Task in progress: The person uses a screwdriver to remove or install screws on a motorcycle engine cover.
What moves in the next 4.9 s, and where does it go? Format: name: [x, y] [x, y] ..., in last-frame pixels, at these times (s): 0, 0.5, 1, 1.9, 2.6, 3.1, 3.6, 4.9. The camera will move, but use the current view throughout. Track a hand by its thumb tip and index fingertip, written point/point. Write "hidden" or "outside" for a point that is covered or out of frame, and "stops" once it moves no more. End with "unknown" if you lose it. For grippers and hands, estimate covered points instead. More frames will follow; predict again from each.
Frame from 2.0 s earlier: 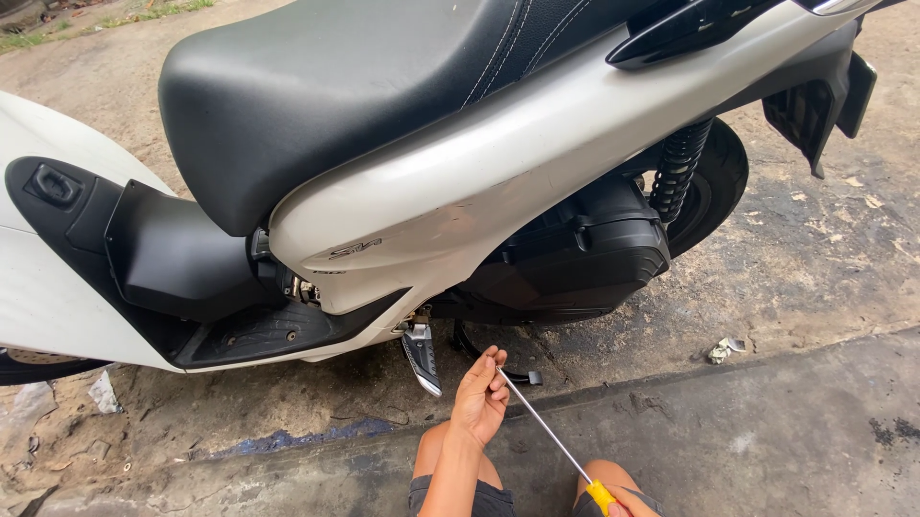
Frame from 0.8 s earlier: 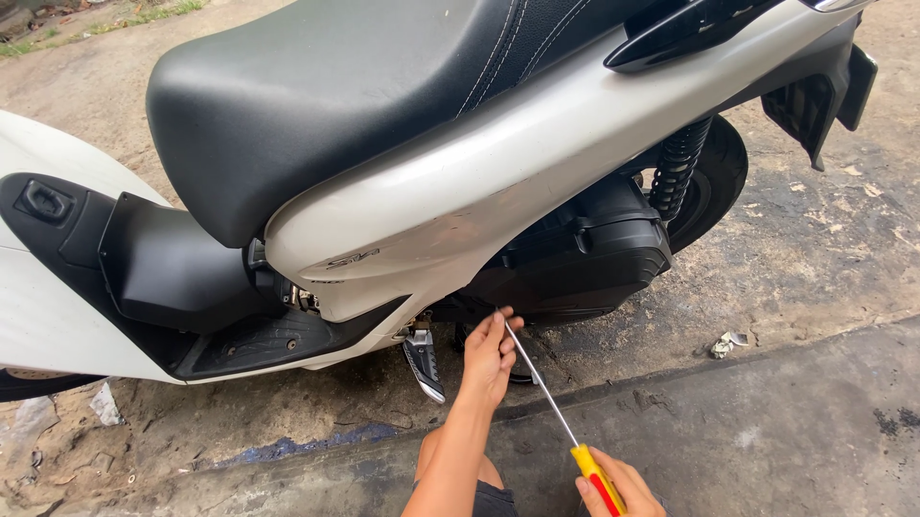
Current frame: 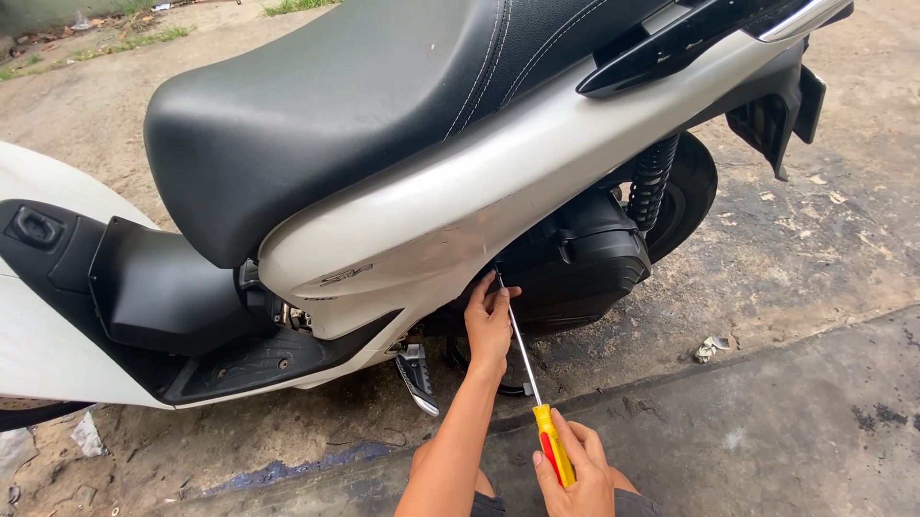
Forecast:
yellow and red screwdriver: [540, 406] [545, 405] [554, 394] [561, 389] [566, 383] [560, 386] [559, 390] [568, 388]
left hand: [504, 292]/[493, 272] [527, 343]/[543, 344] [534, 328]/[547, 333] [524, 302]/[500, 278] [522, 294]/[492, 271] [519, 293]/[492, 268] [519, 289]/[491, 263] [514, 274]/[493, 262]
right hand: [540, 461]/[553, 418] [564, 431]/[546, 422] [584, 470]/[586, 435] [578, 458]/[592, 420] [614, 437]/[581, 436] [605, 436]/[568, 428] [604, 443]/[579, 427] [605, 436]/[589, 421]

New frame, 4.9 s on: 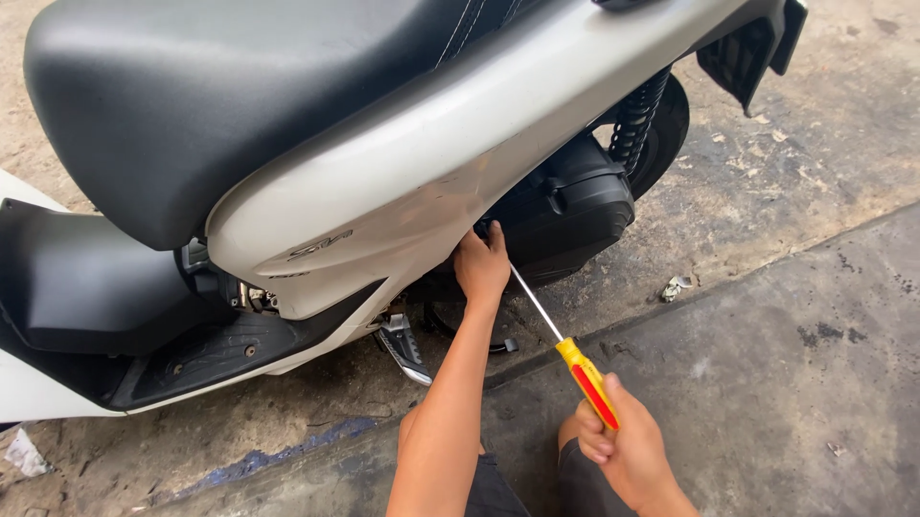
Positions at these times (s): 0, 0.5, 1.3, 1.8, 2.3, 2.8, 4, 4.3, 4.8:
left hand: [495, 226]/[470, 215] [516, 221]/[483, 215] [500, 221]/[475, 211] stops
right hand: [604, 385]/[584, 371] [612, 383]/[569, 373] [585, 388]/[569, 364] [605, 359]/[556, 363] [588, 371]/[557, 360] [578, 387]/[581, 356] [574, 394]/[579, 355] [596, 365]/[556, 359] [562, 405]/[569, 365]

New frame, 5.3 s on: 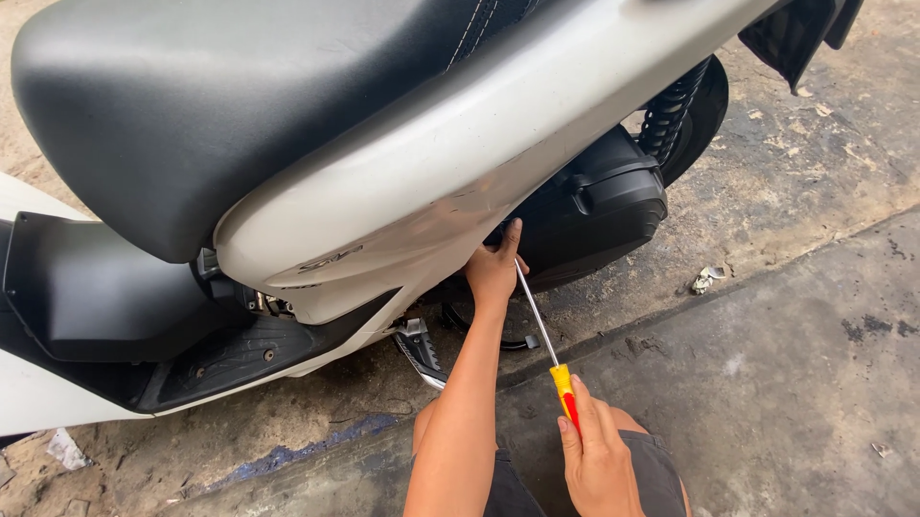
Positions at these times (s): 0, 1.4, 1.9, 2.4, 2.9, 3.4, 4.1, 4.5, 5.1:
yellow and red screwdriver: [558, 366] [564, 366] [583, 407] [597, 433] [594, 435] [592, 437] [523, 408] [500, 395] [491, 391]
small dark screw: hidden hidden [504, 376] [488, 350] [484, 350] [487, 355] [449, 288] [437, 280] [441, 276]
left hand: [518, 224]/[498, 221] [517, 227]/[500, 224] [493, 359]/[493, 353] [472, 347]/[485, 348] [472, 344]/[488, 344] [467, 344]/[483, 342] [455, 302]/[449, 289] [445, 294]/[433, 276] [452, 295]/[433, 273]
right hand: [563, 423]/[575, 381] [584, 399]/[574, 369] [605, 445]/[599, 413] [620, 464]/[615, 437] [615, 464]/[610, 437] [614, 466]/[609, 440] [545, 464]/[543, 421] [517, 448]/[516, 407] [515, 423]/[498, 416]

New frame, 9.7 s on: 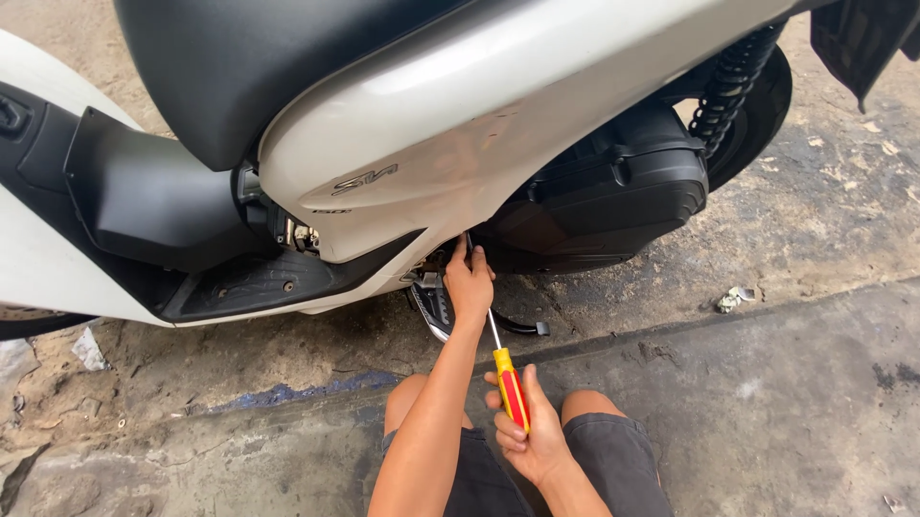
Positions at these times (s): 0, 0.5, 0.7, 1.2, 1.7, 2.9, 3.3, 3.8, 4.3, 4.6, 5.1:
right hand: [524, 371]/[494, 370] [529, 371]/[498, 370] [501, 404]/[512, 365] [518, 376]/[499, 363] [546, 384]/[512, 373] [546, 387]/[509, 381] [529, 392]/[527, 365] [511, 402]/[525, 366] [522, 392]/[521, 366] [519, 389]/[524, 365] [515, 381]/[516, 355]

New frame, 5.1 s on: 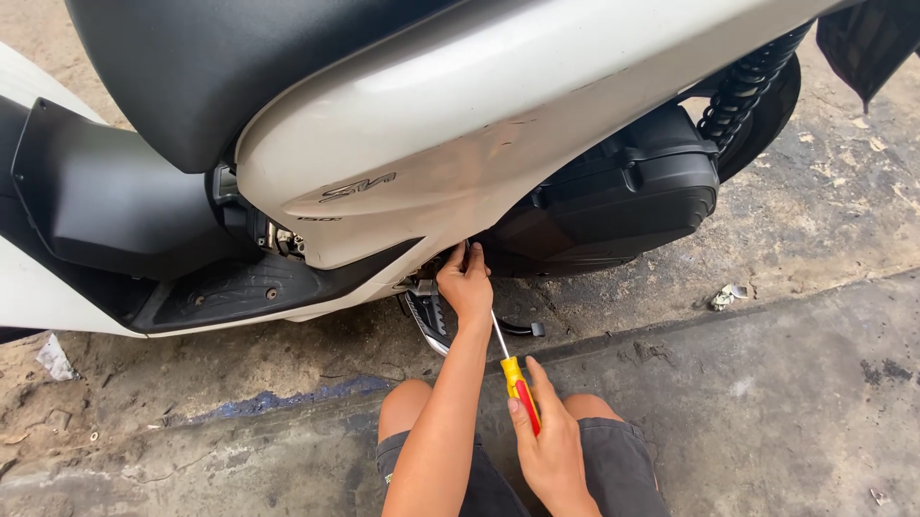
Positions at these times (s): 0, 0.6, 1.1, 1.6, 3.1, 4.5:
yellow and red screwdriver: [509, 359] [500, 359] [505, 361] [573, 421] [781, 384] [789, 335]
small dark screw: hidden hidden hidden hidden [725, 243] [774, 225]
left hand: [475, 247]/[467, 238] [476, 244]/[467, 234] [479, 243]/[472, 234] [504, 360]/[502, 337] [738, 256]/[728, 255] [726, 256]/[716, 237]
right hand: [521, 399]/[521, 369] [519, 380]/[497, 375] [524, 379]/[495, 378] [599, 446]/[572, 447] [793, 439]/[803, 406] [813, 374]/[799, 350]

